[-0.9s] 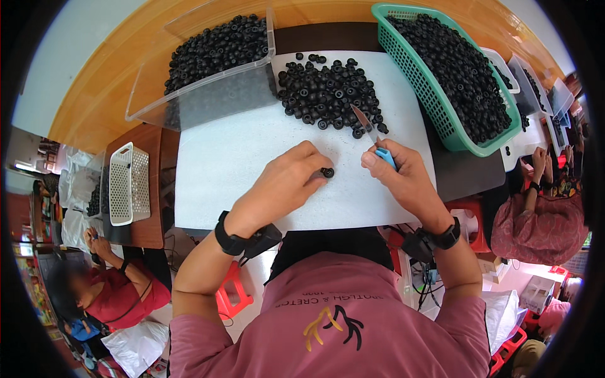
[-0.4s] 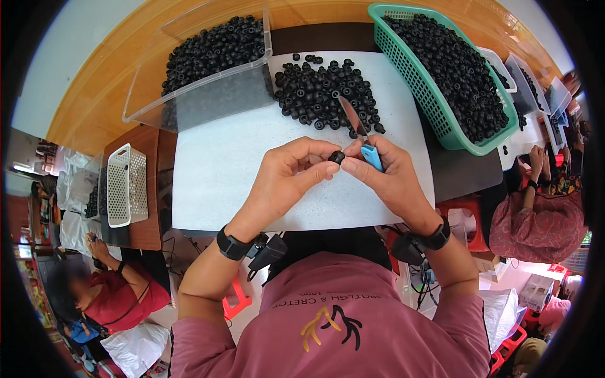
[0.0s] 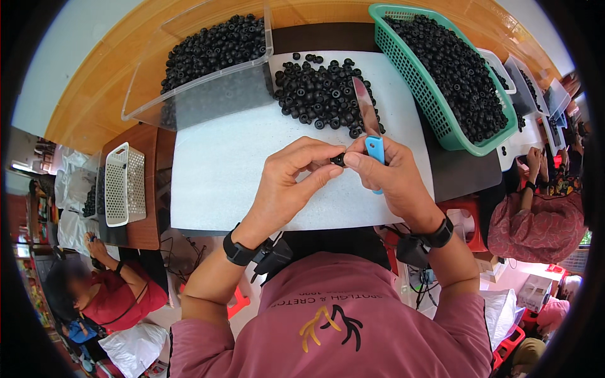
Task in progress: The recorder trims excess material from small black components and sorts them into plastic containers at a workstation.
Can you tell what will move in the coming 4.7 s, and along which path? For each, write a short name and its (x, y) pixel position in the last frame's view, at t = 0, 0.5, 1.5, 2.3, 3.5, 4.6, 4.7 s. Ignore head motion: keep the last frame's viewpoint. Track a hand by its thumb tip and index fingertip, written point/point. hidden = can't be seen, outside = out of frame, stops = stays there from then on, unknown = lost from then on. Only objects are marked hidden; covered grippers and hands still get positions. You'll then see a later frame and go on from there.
small knife with blue handle: (372, 133) (368, 130) (342, 164) (366, 134) (375, 134) (364, 134) (364, 134)
small round black component: (338, 159) (335, 155) (327, 152) (327, 155) hidden hidden hidden
small round black component: (320, 124) (320, 124) (320, 124) (320, 124) (320, 123) (334, 145) (335, 145)
left hand: (338, 172)/(341, 153) (333, 169)/(333, 148) (328, 166)/(327, 145) (327, 169)/(326, 148) (319, 133)/(321, 119) (333, 160)/(333, 138) (334, 160)/(334, 139)
right hand: (351, 160)/(350, 163) (349, 153)/(346, 152) (344, 179)/(355, 162) (362, 148)/(366, 144) (368, 155)/(364, 166) (348, 147)/(337, 145) (349, 147)/(337, 144)

